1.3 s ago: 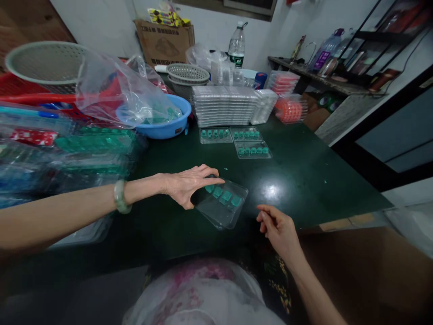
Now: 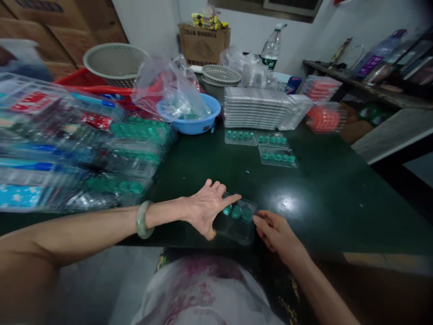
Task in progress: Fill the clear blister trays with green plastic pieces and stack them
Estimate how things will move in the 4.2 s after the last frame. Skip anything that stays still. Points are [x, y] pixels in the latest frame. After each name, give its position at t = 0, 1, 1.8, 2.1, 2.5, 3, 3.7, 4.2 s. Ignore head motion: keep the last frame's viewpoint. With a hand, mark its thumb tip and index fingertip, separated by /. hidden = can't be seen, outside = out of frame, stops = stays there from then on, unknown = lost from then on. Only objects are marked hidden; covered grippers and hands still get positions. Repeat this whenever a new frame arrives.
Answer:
stacked clear blister trays with green pieces: [234, 219] [123, 182] [122, 165] stops
clear blister tray with green pieces: [278, 158] [278, 158] [278, 158] [260, 165] [238, 177] [225, 188] [248, 182] [252, 188]
clear blister tray with green pieces: [273, 141] [273, 141] [273, 141] [273, 141] [272, 137] [271, 160] [270, 182] [266, 183]
left hand: [216, 236]/[242, 195] [93, 201]/[115, 154] unknown
right hand: [256, 217]/[256, 220] [133, 182]/[139, 180] [303, 157]/[302, 155] [282, 169]/[278, 167] [276, 151]/[273, 146] [278, 174]/[272, 169] [298, 206]/[291, 197] [297, 198]/[293, 189]

